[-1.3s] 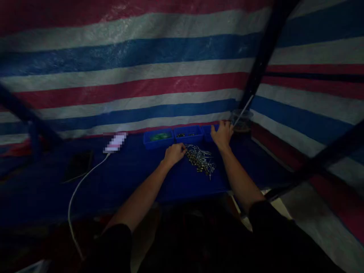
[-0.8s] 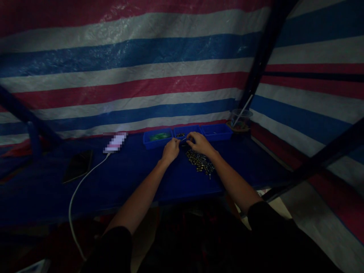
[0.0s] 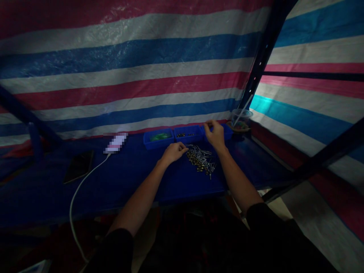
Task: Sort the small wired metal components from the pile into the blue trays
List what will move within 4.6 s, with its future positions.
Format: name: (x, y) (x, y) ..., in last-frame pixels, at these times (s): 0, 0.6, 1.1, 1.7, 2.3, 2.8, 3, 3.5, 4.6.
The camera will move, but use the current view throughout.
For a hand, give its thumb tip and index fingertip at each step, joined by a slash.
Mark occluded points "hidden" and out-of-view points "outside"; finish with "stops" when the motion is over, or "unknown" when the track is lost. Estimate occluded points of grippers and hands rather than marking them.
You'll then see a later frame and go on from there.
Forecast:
small wired metal component: (188, 147) (183, 145) (202, 123) hidden hidden hidden hidden hidden hidden
small wired metal component: hidden hidden (186, 144) (184, 142) (206, 119) hidden hidden hidden hidden
small wired metal component: hidden hidden hidden hidden (189, 149) (184, 143) (184, 144) (208, 122) hidden
small wired metal component: hidden hidden hidden hidden hidden hidden hidden (189, 151) (184, 142)
left hand: (188, 149)/(186, 150) (179, 145)/(181, 148) (184, 147)/(187, 144) (183, 145)/(184, 146) (189, 149)/(186, 149) (182, 149)/(184, 144) (182, 146)/(181, 137) (189, 153)/(190, 150) (181, 139)/(184, 147)
right hand: (205, 125)/(204, 126) (185, 146)/(185, 145) (203, 124)/(201, 125) (186, 141)/(186, 139) (208, 121)/(204, 121) (186, 144)/(183, 143) (187, 146)/(184, 145) (207, 122)/(203, 124) (186, 141)/(186, 142)

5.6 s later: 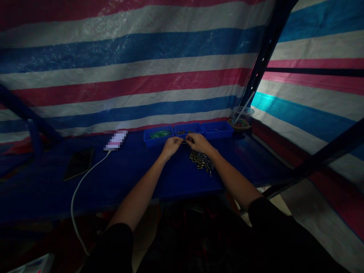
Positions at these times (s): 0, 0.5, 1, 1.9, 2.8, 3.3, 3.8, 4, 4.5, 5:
small wired metal component: (184, 140) (193, 125) hidden hidden hidden hidden hidden hidden hidden hidden
small wired metal component: hidden hidden (188, 143) (193, 125) hidden hidden hidden hidden hidden hidden
small wired metal component: hidden hidden hidden hidden hidden (192, 149) (188, 145) (186, 144) (184, 139) hidden
left hand: (182, 139)/(184, 142) (180, 142)/(185, 139) (182, 145)/(187, 143) (181, 138)/(183, 141) (181, 137)/(182, 142) (192, 148)/(189, 148) (184, 148)/(185, 148) (182, 142)/(182, 145) (179, 136)/(181, 139) (192, 149)/(190, 148)
right hand: (187, 142)/(186, 141) (196, 126)/(192, 127) (192, 137)/(191, 138) (197, 126)/(196, 131) (189, 138)/(189, 139) (210, 125)/(214, 120) (192, 145)/(190, 142) (190, 144)/(189, 140) (187, 140)/(188, 145) (206, 129)/(210, 125)

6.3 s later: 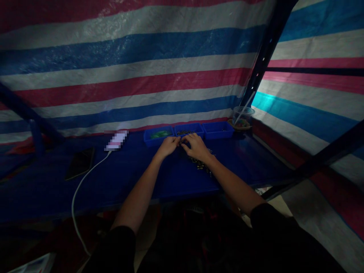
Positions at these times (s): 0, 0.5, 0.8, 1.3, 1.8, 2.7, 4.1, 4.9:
small wired metal component: (181, 140) (194, 129) (201, 112) hidden hidden hidden hidden hidden
left hand: (180, 137)/(179, 146) (186, 140)/(187, 144) (190, 147)/(190, 145) (182, 138)/(183, 143) (190, 151)/(191, 150) (191, 148)/(195, 147) (190, 147)/(192, 144) (181, 135)/(184, 141)
right hand: (183, 145)/(182, 143) (195, 128)/(194, 134) (201, 114)/(200, 112) (187, 138)/(188, 140) (210, 125)/(212, 123) (221, 115)/(220, 117) (199, 115)/(199, 112) (190, 132)/(191, 134)

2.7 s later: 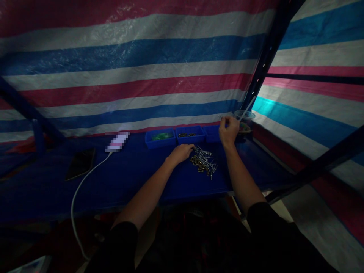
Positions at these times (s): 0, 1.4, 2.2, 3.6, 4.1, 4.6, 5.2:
small wired metal component: hidden hidden hidden (192, 151) (192, 147) (201, 136) hidden
left hand: (192, 151)/(196, 150) (192, 149)/(193, 147) (183, 137)/(186, 143) (191, 151)/(191, 153) (189, 145)/(189, 149) stops
right hand: (223, 118)/(222, 121) (202, 118)/(201, 116) (192, 134)/(192, 137) (186, 135)/(184, 134) (217, 125)/(221, 124) (206, 133)/(206, 136) (195, 147)/(196, 146)

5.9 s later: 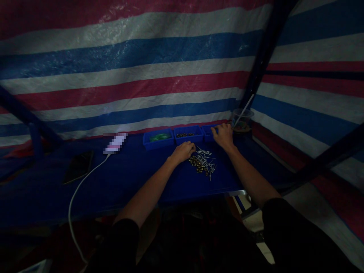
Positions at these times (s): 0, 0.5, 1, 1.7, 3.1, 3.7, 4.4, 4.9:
small wired metal component: hidden hidden hidden hidden (188, 153) (184, 147) (197, 116) hidden
left hand: (194, 150)/(194, 151) (187, 142)/(189, 145) (190, 147)/(190, 150) (190, 152)/(192, 150) (188, 154)/(190, 154) (181, 150)/(184, 147) (180, 150)/(182, 148) (180, 138)/(181, 146)
right hand: (212, 127)/(214, 127) (197, 137)/(198, 141) (196, 142)/(198, 140) (217, 123)/(215, 125) (189, 136)/(189, 137) (186, 151)/(185, 150) (198, 119)/(197, 117) (184, 143)/(181, 141)

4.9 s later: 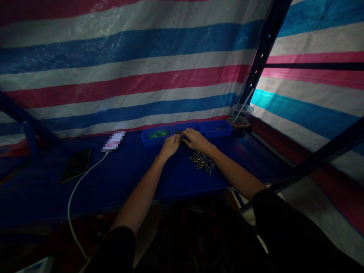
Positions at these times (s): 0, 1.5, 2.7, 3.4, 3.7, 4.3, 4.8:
small wired metal component: hidden (203, 108) (211, 111) hidden hidden hidden hidden
left hand: (179, 135)/(181, 143) (192, 160)/(191, 155) (191, 155)/(189, 151) (181, 137)/(180, 133) (185, 136)/(185, 138) (186, 141)/(184, 146) (186, 136)/(186, 143)
right hand: (183, 140)/(181, 138) (204, 110)/(201, 109) (210, 113)/(207, 111) (182, 140)/(180, 138) (190, 122)/(189, 126) (185, 136)/(184, 134) (187, 129)/(187, 132)

